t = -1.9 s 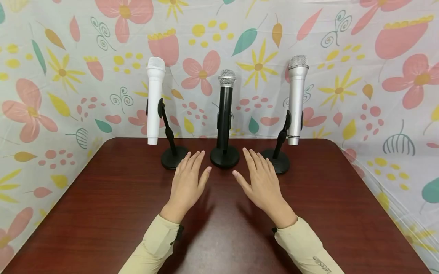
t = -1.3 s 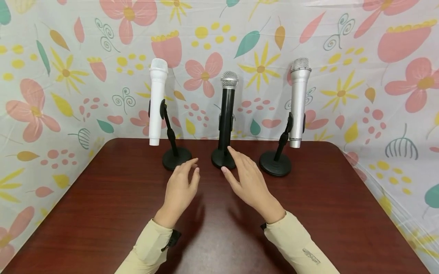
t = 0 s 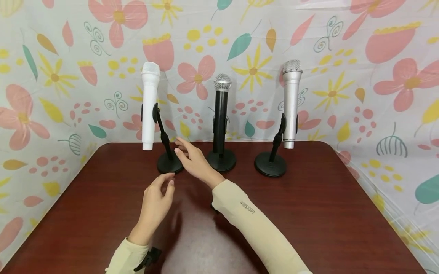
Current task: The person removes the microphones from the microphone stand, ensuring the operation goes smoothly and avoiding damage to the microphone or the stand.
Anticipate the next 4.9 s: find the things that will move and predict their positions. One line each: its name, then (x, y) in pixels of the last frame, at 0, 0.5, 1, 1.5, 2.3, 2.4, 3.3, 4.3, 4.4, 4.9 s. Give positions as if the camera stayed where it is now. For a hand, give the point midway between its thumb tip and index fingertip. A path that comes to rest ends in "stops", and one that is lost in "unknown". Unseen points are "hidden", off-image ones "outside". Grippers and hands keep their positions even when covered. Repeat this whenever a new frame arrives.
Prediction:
white microphone: (149, 105) (149, 105) (149, 105) (149, 106) (149, 109) (149, 109) (156, 112) (170, 117) (173, 119) (184, 128)
black microphone stand with round base: (165, 141) (165, 141) (165, 141) (165, 141) (166, 143) (166, 144) (171, 148) (181, 156) (184, 159) (195, 168)
left hand: (181, 177) (179, 179) (178, 181) (177, 181) (175, 181) (174, 181) (170, 182) (163, 177) (162, 174) (166, 158)
right hand: (182, 143) (176, 134) (171, 132) (170, 136) (171, 139) (171, 140) (175, 143) (187, 150) (189, 152) (199, 160)

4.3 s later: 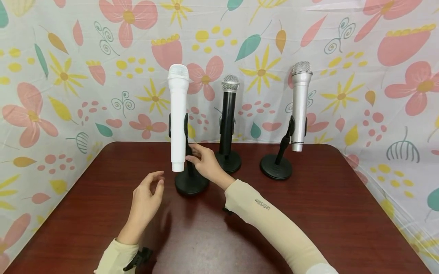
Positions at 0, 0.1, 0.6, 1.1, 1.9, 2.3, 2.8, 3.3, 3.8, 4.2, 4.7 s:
white microphone: (178, 117) (181, 119) (192, 128) (197, 136) (201, 140) (200, 138) (168, 100) (166, 134) (174, 161) (176, 180) (181, 201)
black microphone stand with round base: (189, 157) (191, 160) (202, 169) (207, 173) (210, 175) (211, 175) (213, 171) (215, 166) (214, 164) (212, 161) (211, 156)
left hand: (170, 177) (169, 174) (174, 159) (187, 132) (211, 125) (210, 123) (183, 97) (175, 122) (182, 147) (185, 166) (190, 187)
right hand: (194, 151) (196, 153) (205, 161) (209, 168) (212, 170) (213, 169) (217, 167) (219, 164) (217, 161) (215, 160) (213, 155)

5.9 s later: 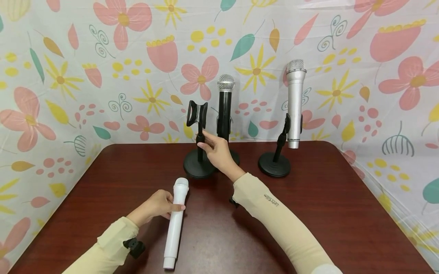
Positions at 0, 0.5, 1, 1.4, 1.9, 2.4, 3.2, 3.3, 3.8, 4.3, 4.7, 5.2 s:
black microphone stand with round base: (200, 142) (197, 139) (190, 137) (187, 140) (184, 143) (184, 143) (183, 143) (183, 144) (183, 144) (185, 147) (185, 147) (185, 151)
left hand: (186, 209) (186, 208) (187, 207) (187, 208) (183, 198) (174, 171) (178, 106) (180, 106) (183, 109) (185, 116) (184, 119) (188, 129)
right hand: (206, 137) (203, 133) (196, 131) (192, 135) (190, 139) (190, 140) (189, 140) (189, 140) (190, 140) (189, 145) stops

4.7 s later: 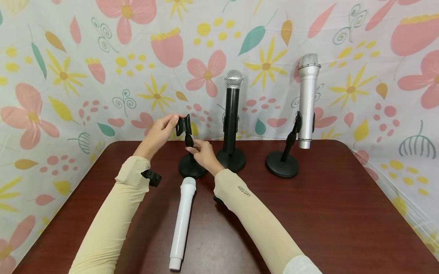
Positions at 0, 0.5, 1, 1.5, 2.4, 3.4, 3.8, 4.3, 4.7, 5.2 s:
left hand: (190, 116) (193, 127) (199, 129) (199, 133) (196, 133) (188, 130) (182, 134) (182, 145) (191, 151) (197, 155)
right hand: (194, 144) (194, 145) (194, 144) (194, 144) (197, 143) (199, 153) (204, 158) (214, 164) (225, 166) (243, 158)

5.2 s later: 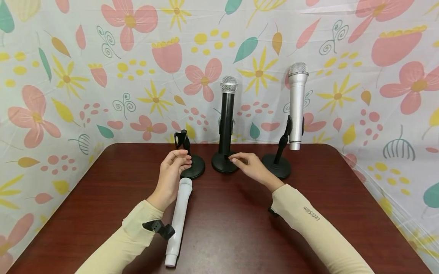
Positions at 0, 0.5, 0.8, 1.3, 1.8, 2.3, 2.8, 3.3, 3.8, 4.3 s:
black microphone with silver head: (226, 116) (226, 116) (226, 116) (226, 116) (227, 116) (225, 119) (226, 122) (225, 128) (225, 134) (222, 137)
black microphone stand with round base: (226, 155) (226, 155) (226, 155) (226, 154) (226, 154) (224, 158) (225, 162) (225, 168) (225, 172) (225, 173)
left hand: (194, 155) (198, 157) (200, 158) (202, 159) (202, 159) (202, 159) (204, 154) (205, 138) (219, 126) (231, 127)
right hand: (237, 159) (243, 144) (236, 140) (233, 143) (233, 143) (231, 148) (232, 151) (232, 157) (233, 164) (232, 167)

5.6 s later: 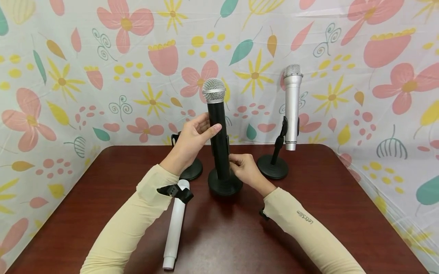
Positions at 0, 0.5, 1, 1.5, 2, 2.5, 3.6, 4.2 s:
black microphone with silver head: (218, 130) (213, 118) (210, 141) (207, 170) (208, 191) (213, 215) (219, 231) (218, 231)
black microphone stand with round base: (224, 167) (223, 163) (229, 155) (228, 156) (226, 153) (225, 152) (222, 153) (220, 153)
left hand: (227, 119) (221, 113) (218, 128) (216, 156) (217, 179) (223, 202) (230, 217) (229, 216)
right hand: (231, 161) (229, 154) (232, 151) (232, 152) (230, 149) (229, 148) (226, 149) (224, 148)

